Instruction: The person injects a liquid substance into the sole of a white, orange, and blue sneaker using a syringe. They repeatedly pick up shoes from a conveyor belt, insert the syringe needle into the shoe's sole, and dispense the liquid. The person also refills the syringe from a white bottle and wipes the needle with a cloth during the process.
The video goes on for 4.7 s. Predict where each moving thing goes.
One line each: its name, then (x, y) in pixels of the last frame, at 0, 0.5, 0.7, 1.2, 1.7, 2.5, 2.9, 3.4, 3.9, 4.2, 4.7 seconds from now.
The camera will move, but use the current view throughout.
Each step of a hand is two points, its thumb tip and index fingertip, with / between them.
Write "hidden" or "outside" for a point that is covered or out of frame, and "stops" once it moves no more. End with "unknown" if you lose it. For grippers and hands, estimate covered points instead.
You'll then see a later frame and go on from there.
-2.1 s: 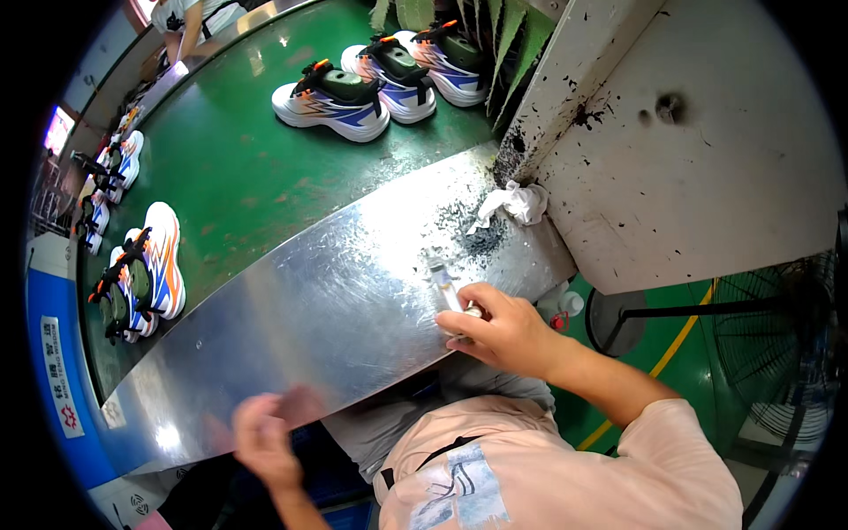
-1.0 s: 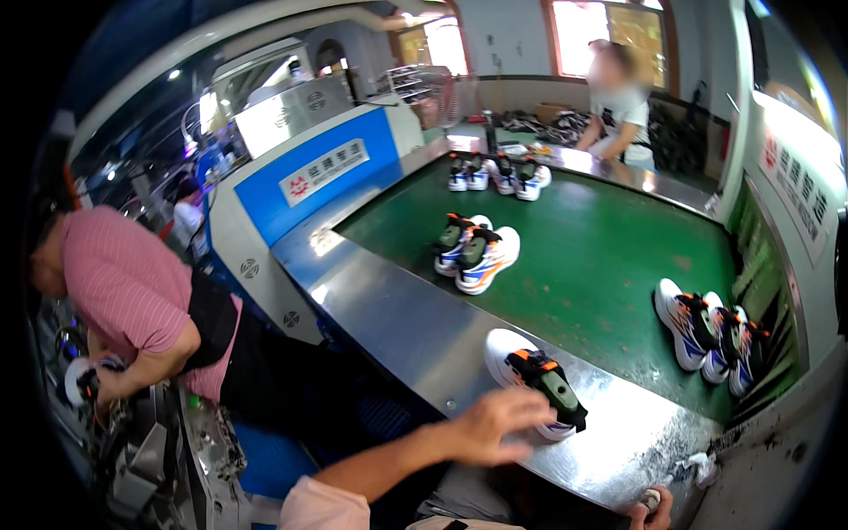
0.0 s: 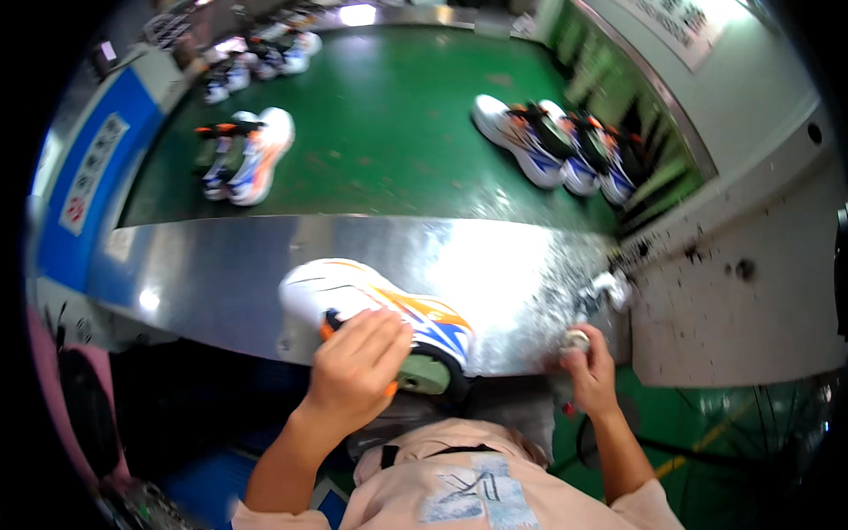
syringe with cloth-wrapped plunger: (578, 331) (573, 336) (573, 338) (577, 345) (337, 261) (326, 283) (439, 349) (512, 381) (525, 381) (522, 371) (546, 363)
white, orange and blue sneaker: (382, 322) (391, 321) (392, 316) (393, 327) (375, 344) (371, 343) (370, 342) (388, 342) (405, 343) (424, 324) (477, 344)
left hand: (387, 358)/(404, 331) (383, 353)/(403, 319) (391, 357)/(409, 311) (402, 368)/(418, 330) (418, 406)/(422, 392) (418, 410)/(419, 396) (403, 402)/(410, 394) (399, 384)/(403, 372) (399, 380)/(401, 348) (403, 354)/(436, 314) (465, 360)/(459, 279)
right hand: (569, 349)/(571, 331) (564, 354)/(569, 334) (562, 356)/(567, 337) (567, 369)/(572, 344) (376, 165)/(333, 250) (326, 230)/(350, 280) (497, 355)/(447, 355) (594, 377)/(516, 387) (600, 380)/(525, 388) (580, 381)/(514, 379) (589, 389)/(532, 369)

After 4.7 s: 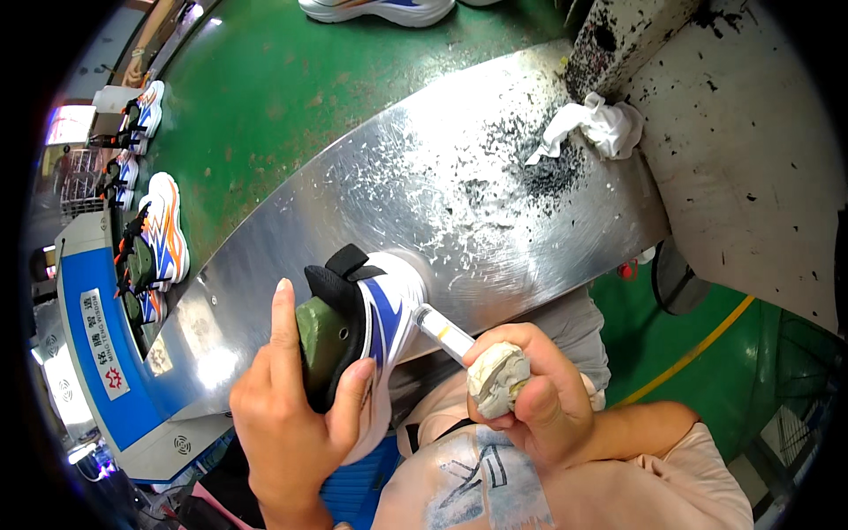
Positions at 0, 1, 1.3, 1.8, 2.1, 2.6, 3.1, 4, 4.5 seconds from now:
syringe with cloth-wrapped plunger: (464, 348) (287, 346) (247, 375) (334, 413) (474, 417) (528, 380) (487, 362) (371, 257) (377, 275)
white, orange and blue sneaker: (368, 338) (321, 387) (320, 379) (369, 380) (362, 387) (346, 368) (343, 315) (302, 296) (304, 300)
left hand: (362, 366)/(281, 283) (328, 429)/(326, 434) (336, 434)/(321, 437) (378, 437)/(346, 454) (354, 438)/(331, 449) (353, 416)/(279, 410) (306, 358)/(257, 291) (264, 306)/(241, 285) (255, 301)/(246, 293)
right hand: (549, 393)/(459, 351) (261, 247)/(284, 331) (187, 314)/(270, 365) (282, 457)/(368, 404) (582, 489)/(498, 415) (653, 412)/(533, 379) (545, 455)/(492, 374) (356, 334)/(365, 233) (375, 349)/(363, 258)

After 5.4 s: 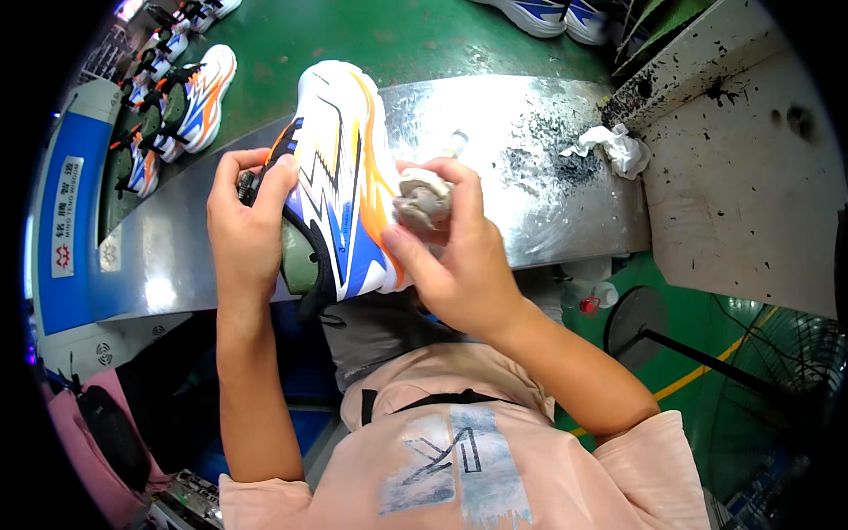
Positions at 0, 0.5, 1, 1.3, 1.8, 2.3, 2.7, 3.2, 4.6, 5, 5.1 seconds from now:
syringe with cloth-wrapped plunger: (431, 188) (528, 191) (532, 193) (524, 182) (548, 220) (609, 190) (578, 206) (259, 137) (270, 219) (346, 269) (357, 279)
white, orange and blue sneaker: (338, 185) outside outside stops
white, orange and blue sneaker: (203, 99) (203, 99) (205, 100) (202, 102) (281, 148) (305, 177) (297, 247) (287, 252) (295, 258) (285, 258) (283, 259)
left hand: (283, 159)/(273, 161) outside (183, 111)/(163, 109) (190, 114)/(188, 111) (282, 317)/(253, 237) (276, 226)/(277, 172) (302, 311)/(295, 272) (335, 333)/(319, 303) (322, 347)/(326, 329) (312, 331)/(312, 315) (312, 329)/(311, 315)
right hand: (394, 235)/(430, 168) (492, 242)/(512, 193) (494, 247)/(516, 194) (495, 232)/(512, 188) (537, 253)/(533, 216) (657, 192)/(618, 177) (576, 232)/(567, 207) outside/(248, 110) (234, 184)/(297, 217) (364, 277)/(374, 273) (390, 283)/(385, 278)

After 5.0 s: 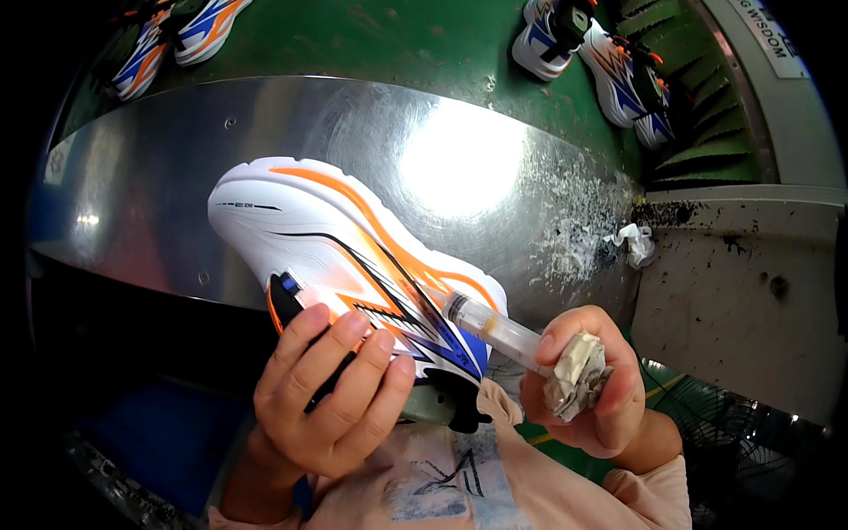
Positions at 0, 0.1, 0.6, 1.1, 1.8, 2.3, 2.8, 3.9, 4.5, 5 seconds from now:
syringe with cloth-wrapped plunger: (521, 344) (528, 355) (561, 344) (561, 346) (591, 338) (567, 377) (508, 243) (600, 371) (613, 360) (601, 332)
white, orange and blue sneaker: (360, 281) (360, 283) (417, 281) (454, 282) (543, 310) (532, 331) (429, 320) (391, 345) (435, 312) (479, 263)
left hand: (383, 377)/(401, 365) (383, 375)/(400, 364) (427, 383)/(400, 319) (427, 366)/(405, 281) (505, 278)/(499, 201) (526, 251)/(483, 194) (416, 378)/(451, 352) (371, 402)/(364, 416) (377, 359)/(370, 344) (395, 294)/(406, 183)
right hand: (639, 387)/(516, 341) (647, 390)/(523, 346) (653, 359)/(559, 345) (634, 360)/(557, 351) (621, 377)/(567, 340) (596, 430)/(544, 374) (567, 214)/(521, 228) (698, 381)/(598, 372) (678, 379)/(597, 363) (642, 376)/(582, 341)

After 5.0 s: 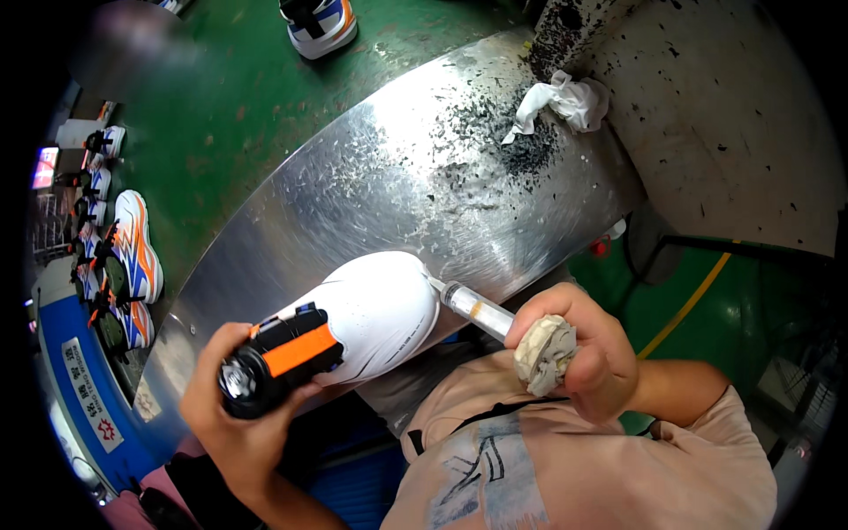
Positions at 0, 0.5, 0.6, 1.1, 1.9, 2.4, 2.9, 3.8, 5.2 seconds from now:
syringe with cloth-wrapped plunger: (501, 325) (496, 339) (518, 280) (462, 231) (494, 211) (496, 212) (497, 202) (493, 204) (500, 222)
white, orange and blue sneaker: (342, 325) (307, 314) (256, 272) (238, 51) stops
white, orange and blue sneaker: (132, 249) (132, 249) (132, 249) (132, 249) (154, 245) (197, 366) (233, 315) (224, 334) (266, 398)
left hand: (311, 385)/(240, 331) (259, 339)/(222, 279) (204, 294)/(187, 244) (214, 100)/(197, 79) (165, 281)/(149, 267) (299, 410)/(247, 386) (247, 344)/(211, 315) (247, 343)/(215, 303) (314, 424)/(297, 406)
right hand: (593, 374)/(502, 332) (570, 426)/(506, 350) (529, 390)/(504, 321) (471, 305)/(454, 262) (490, 262)/(486, 228) (497, 259)/(490, 219) (494, 250)/(485, 212) (490, 243)/(483, 206) (506, 261)/(499, 218)

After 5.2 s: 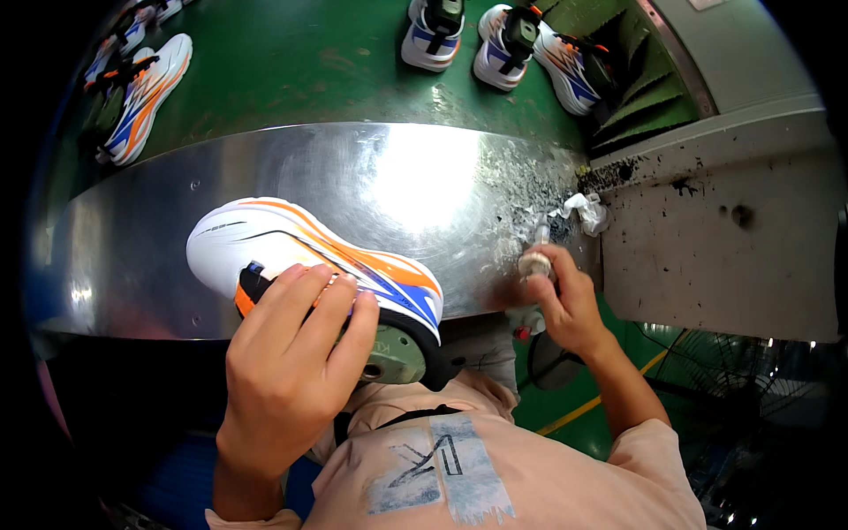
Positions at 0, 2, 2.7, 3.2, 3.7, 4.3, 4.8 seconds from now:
syringe with cloth-wrapped plunger: (538, 254) (407, 316) (489, 326) (495, 326) (511, 307) (526, 334) (478, 393)
white, orange and blue sneaker: (318, 281) (298, 306) (325, 297) (345, 295) (407, 272) (450, 310) (436, 317)
left hand: (347, 334)/(359, 302) (349, 383)/(358, 366) (334, 354)/(343, 335) (329, 345)/(341, 317) (369, 327)/(408, 227) (443, 301)/(416, 213) (446, 277)/(397, 224)
right hand: (533, 278)/(535, 253) (502, 328)/(417, 319) (590, 315)/(492, 333) (583, 319)/(491, 332) (564, 325)/(491, 315) (557, 388)/(514, 347) (483, 465)/(480, 407)

